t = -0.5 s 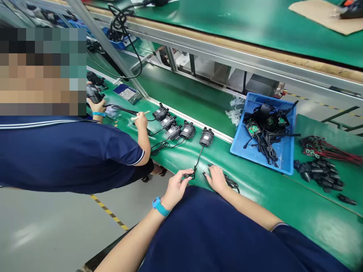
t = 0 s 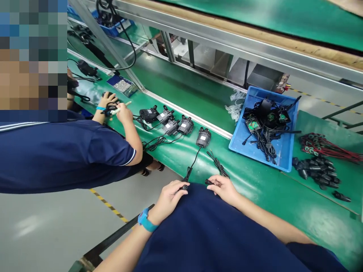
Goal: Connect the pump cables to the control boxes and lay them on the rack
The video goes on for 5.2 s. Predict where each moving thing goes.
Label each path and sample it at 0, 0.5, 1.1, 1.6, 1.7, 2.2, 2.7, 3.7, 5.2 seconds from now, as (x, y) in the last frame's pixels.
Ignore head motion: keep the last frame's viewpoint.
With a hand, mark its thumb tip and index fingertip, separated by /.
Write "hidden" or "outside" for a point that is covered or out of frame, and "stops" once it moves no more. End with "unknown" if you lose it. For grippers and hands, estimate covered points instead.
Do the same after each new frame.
black pump with cable: (203, 138) (202, 144) (204, 144) (199, 144) (199, 144) (199, 145) (198, 145) (202, 143) (200, 143)
left hand: (186, 189)/(190, 186) (199, 191)/(200, 191) (203, 191)/(205, 190) (207, 196)/(201, 193) (206, 195)/(200, 193) (204, 191)/(198, 193) (202, 190)/(196, 192) (200, 186)/(195, 191) (200, 183)/(197, 186)
right hand: (206, 186)/(207, 183) (206, 194)/(203, 189) (206, 192)/(203, 189) (204, 190)/(208, 197) (202, 191)/(209, 197) (199, 190)/(206, 194) unknown

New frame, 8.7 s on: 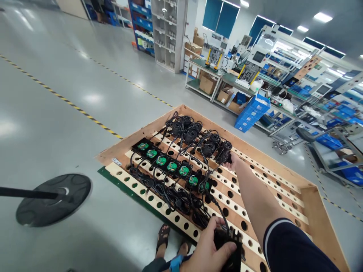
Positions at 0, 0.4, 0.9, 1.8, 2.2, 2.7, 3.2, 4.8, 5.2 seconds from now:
black control box with green circuit board: (228, 249) (228, 246) (242, 257) (221, 208) (220, 204) (216, 199) (214, 198) hidden hidden
left hand: (238, 249)/(226, 227) (235, 249)/(226, 226) (247, 258)/(239, 222) (213, 200)/(215, 192) (217, 195)/(220, 189) (214, 192)/(217, 189) (213, 191)/(216, 187) unknown
right hand: (225, 153)/(224, 158) (226, 153)/(222, 158) (210, 176)/(212, 184) (240, 203)/(230, 208) (223, 254)/(223, 254) (229, 242)/(228, 233) (223, 228)/(219, 219) outside unknown

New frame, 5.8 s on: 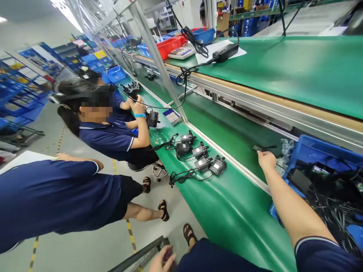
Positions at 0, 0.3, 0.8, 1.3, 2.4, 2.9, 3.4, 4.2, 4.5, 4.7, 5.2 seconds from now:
black control box with green circuit board: (258, 149) (266, 160) (261, 240) (287, 255) hidden hidden hidden hidden hidden hidden hidden
black pump with cable: (183, 150) (183, 150) (184, 146) hidden (250, 212) (245, 215) (262, 243) (254, 232) (250, 234) (246, 236) (252, 231)
right hand: (259, 152)/(261, 156) (277, 168)/(278, 176) (281, 264)/outside (260, 229)/(260, 222) (258, 242)/(258, 240) (251, 254)/(248, 245) outside/(229, 271) outside outside/(236, 269) outside/(231, 271) outside

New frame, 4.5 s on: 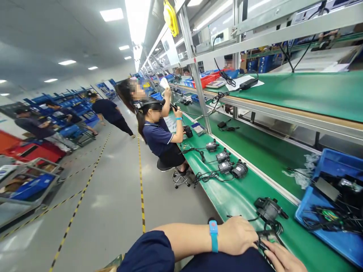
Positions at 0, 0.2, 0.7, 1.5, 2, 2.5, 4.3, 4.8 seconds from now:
left hand: (259, 248)/(249, 241) (256, 238)/(251, 235) (260, 243)/(255, 244) (253, 244)/(244, 237) (249, 238)/(240, 233) (250, 235)/(240, 230) unknown
right hand: (264, 250)/(257, 241) (258, 241)/(253, 235) (265, 245)/(261, 244) (251, 241)/(259, 248) unknown

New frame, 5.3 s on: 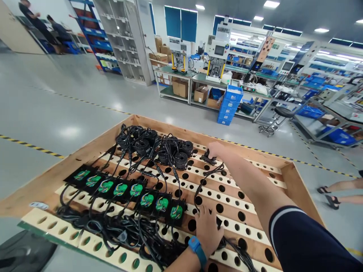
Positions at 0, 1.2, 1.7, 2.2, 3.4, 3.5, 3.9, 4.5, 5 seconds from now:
black control box with green circuit board: (212, 224) (227, 255) (215, 241) (204, 232) (204, 228) (208, 230) (218, 230) (196, 219) (196, 220)
black pump with cable: (209, 157) hidden (206, 152) (208, 154) (219, 161) stops
left hand: (220, 229)/(215, 210) outside/(239, 242) (217, 257)/(221, 225) (208, 248)/(211, 220) (206, 240)/(211, 212) (209, 249)/(217, 218) (222, 257)/(230, 215) (196, 232)/(206, 209) (197, 232)/(203, 206)

